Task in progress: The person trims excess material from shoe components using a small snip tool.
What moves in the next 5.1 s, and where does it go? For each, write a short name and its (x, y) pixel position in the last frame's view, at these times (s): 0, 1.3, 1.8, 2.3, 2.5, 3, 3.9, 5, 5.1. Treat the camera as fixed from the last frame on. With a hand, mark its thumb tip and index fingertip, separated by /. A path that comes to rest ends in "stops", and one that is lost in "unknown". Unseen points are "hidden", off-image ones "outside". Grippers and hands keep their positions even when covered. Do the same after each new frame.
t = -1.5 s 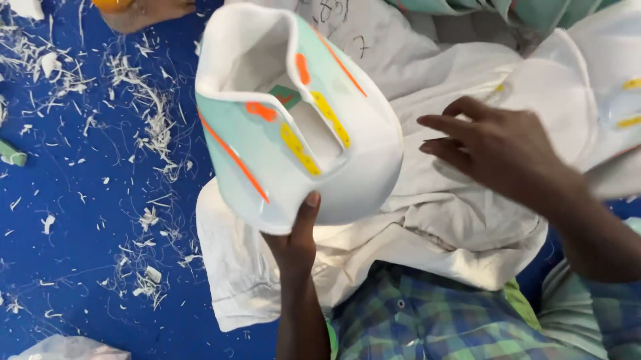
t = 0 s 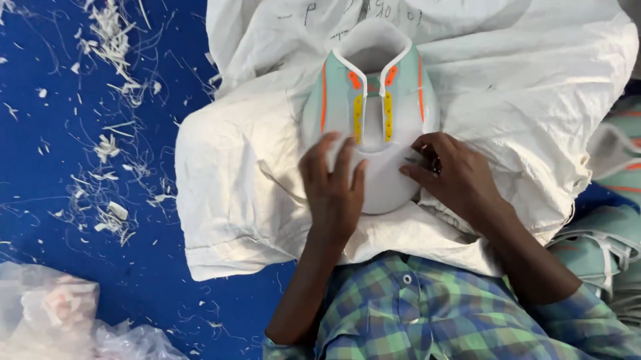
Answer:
dark thread snips: (429, 160) (401, 147) (386, 154) (374, 149) (373, 147) (368, 147) (431, 126) hidden hidden
left hand: (356, 161)/(342, 134) (357, 151)/(353, 146) (372, 168)/(372, 162) (341, 164)/(332, 152) (350, 157)/(344, 147) (357, 162)/(354, 161) (332, 123)/(299, 92) (312, 120)/(283, 96) (242, 119)/(238, 110)
right hand: (405, 170)/(418, 141) (396, 158)/(388, 129) (384, 166)/(382, 150) (376, 158)/(376, 147) (373, 155)/(375, 145) (369, 156)/(370, 144) (423, 128)/(428, 116) (389, 131)/(390, 92) (407, 120)/(409, 80)

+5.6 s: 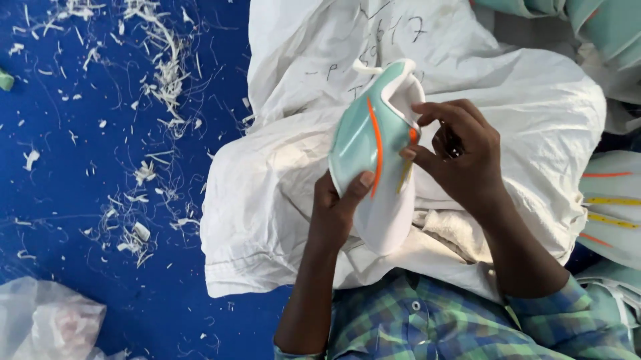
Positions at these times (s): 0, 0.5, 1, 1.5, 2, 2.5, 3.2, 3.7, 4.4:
mint and white shoe upper: (379, 155) (368, 159) (373, 160) (377, 159) (370, 161) (417, 132) (417, 103) (414, 120) (418, 112)
dark thread snips: (451, 145) (437, 143) (424, 140) (435, 143) (441, 160) (455, 176) (494, 157) (485, 158) (484, 158)
left hand: (369, 177)/(372, 164) (353, 179)/(355, 163) (358, 179)/(362, 166) (358, 183)/(363, 168) (337, 176)/(341, 164) (288, 165)/(301, 193) (395, 182)/(392, 168) (379, 159)/(374, 161) (394, 164)/(389, 164)
right hand: (403, 149)/(413, 112) (446, 109)/(452, 117) (402, 146)/(411, 124) (425, 143)/(437, 124) (414, 169)/(420, 132) (447, 150)/(451, 148) (502, 129)/(485, 116) (475, 137)/(470, 130) (473, 133)/(468, 132)

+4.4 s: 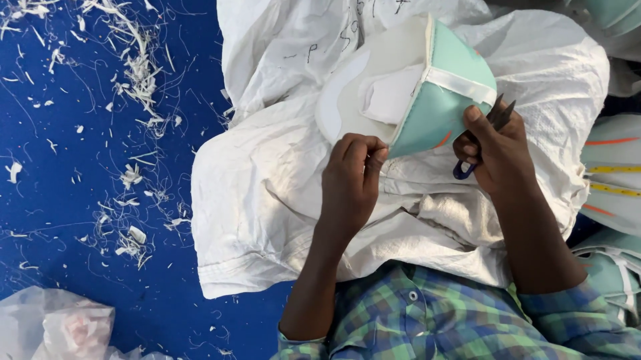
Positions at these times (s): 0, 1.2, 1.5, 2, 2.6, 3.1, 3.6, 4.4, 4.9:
mint and white shoe upper: (409, 90) (402, 92) (401, 94) (406, 87) (409, 96) (415, 93) (416, 100) (403, 123) (393, 122)
dark thread snips: (486, 135) (492, 125) (490, 124) (529, 117) (431, 150) (417, 162) (430, 160) (453, 157) (432, 159)
left hand: (384, 150)/(380, 150) (400, 168)/(385, 158) (397, 174)/(390, 161) (392, 159)/(386, 157) (414, 175)/(410, 169) (410, 171)/(404, 167) (281, 127)/(231, 111) (412, 143)/(412, 141) (407, 147)/(410, 149)
right hand: (473, 108)/(468, 106) (469, 103)/(470, 97) (469, 101)/(476, 94) (489, 114)/(546, 62) (428, 154)/(434, 144) (420, 171)/(422, 154) (498, 127)/(527, 105) (446, 170)/(440, 145) (428, 170)/(429, 155)

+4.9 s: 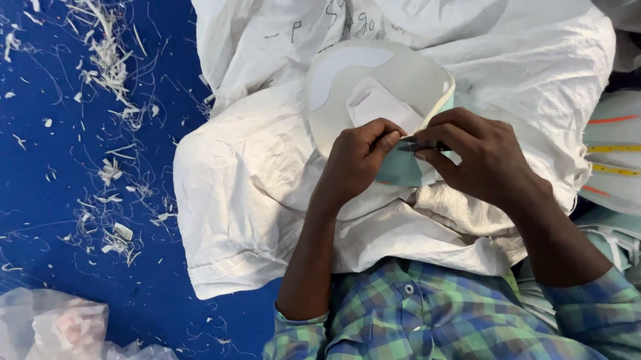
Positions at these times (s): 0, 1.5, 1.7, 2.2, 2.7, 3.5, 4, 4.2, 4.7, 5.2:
mint and white shoe upper: (381, 108) (316, 101) (334, 117) (354, 171) (366, 167) (371, 157) (373, 167) (387, 173) (409, 170) (343, 113)
dark thread snips: (423, 145) hidden hidden (420, 137) (360, 161) (452, 116) (370, 173) (381, 179) (401, 183) (442, 150)
left hand: (396, 134)/(400, 136) (319, 141)/(301, 110) (318, 149)/(318, 127) (301, 145)/(308, 151) (341, 154)/(328, 169) (340, 155)/(329, 155) (289, 166)/(309, 147) (317, 173)/(316, 133) (339, 180)/(338, 129) (242, 153)/(264, 138)
right hand: (419, 156)/(419, 141) (378, 174)/(365, 141) (410, 151)/(415, 118) (390, 146)/(391, 97) (363, 176)/(349, 150) (445, 121)/(452, 101) (362, 188)/(361, 161) (384, 194)/(389, 170) (412, 192)/(417, 170) (422, 140)/(418, 111)

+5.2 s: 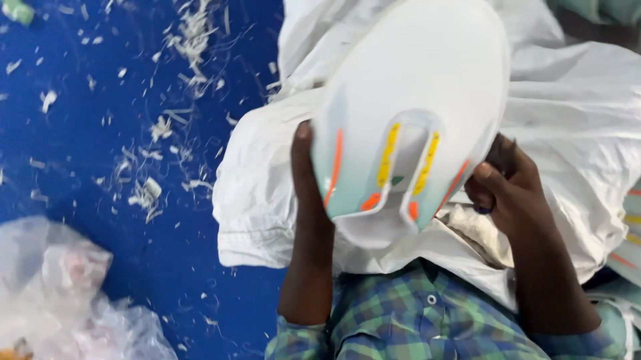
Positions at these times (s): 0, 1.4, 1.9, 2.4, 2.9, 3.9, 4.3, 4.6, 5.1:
mint and white shoe upper: (411, 120) (400, 104) (381, 95) (384, 126) (449, 126) (409, 164) (414, 149) (410, 152) (416, 152)
dark thread snips: (493, 180) hidden hidden (524, 157) (536, 157) (526, 154) (495, 171) (482, 156) (426, 178)
left hand: (303, 129)/(326, 122) (368, 169)/(359, 142) (343, 172)/(333, 136) (318, 165)/(340, 141) (354, 134)/(338, 107) (320, 103)/(329, 89) (417, 172)/(391, 143) (412, 179)/(407, 175) (411, 179)/(414, 179)
right hand: (478, 165)/(478, 139) (450, 148)/(463, 141) (457, 161)/(478, 124) (504, 163)/(501, 114) (506, 149)/(499, 141) (488, 153)/(497, 131) (470, 171)/(483, 158) (465, 168)/(490, 128) (431, 186)/(431, 178)

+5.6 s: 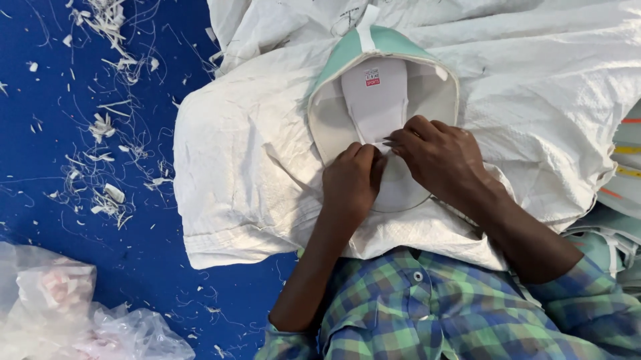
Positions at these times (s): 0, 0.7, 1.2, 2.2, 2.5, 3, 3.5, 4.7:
mint and white shoe upper: (384, 115) (383, 112) (376, 109) (363, 102) (364, 105) (345, 105) (349, 104) (377, 103)
left hand: (391, 165)/(375, 160) (368, 159)/(371, 162) (212, 126)/(125, 116) (313, 160)/(327, 135) (312, 144)/(326, 120) (304, 142)/(318, 123) (301, 148)/(318, 129) (303, 140)/(332, 112)
right hand: (396, 151)/(396, 140) (389, 148)/(389, 142) (429, 116)/(444, 85) (421, 126)/(434, 93) (422, 124)/(435, 99) (399, 160)/(381, 153) (403, 173)/(390, 159) (457, 99)/(474, 57)

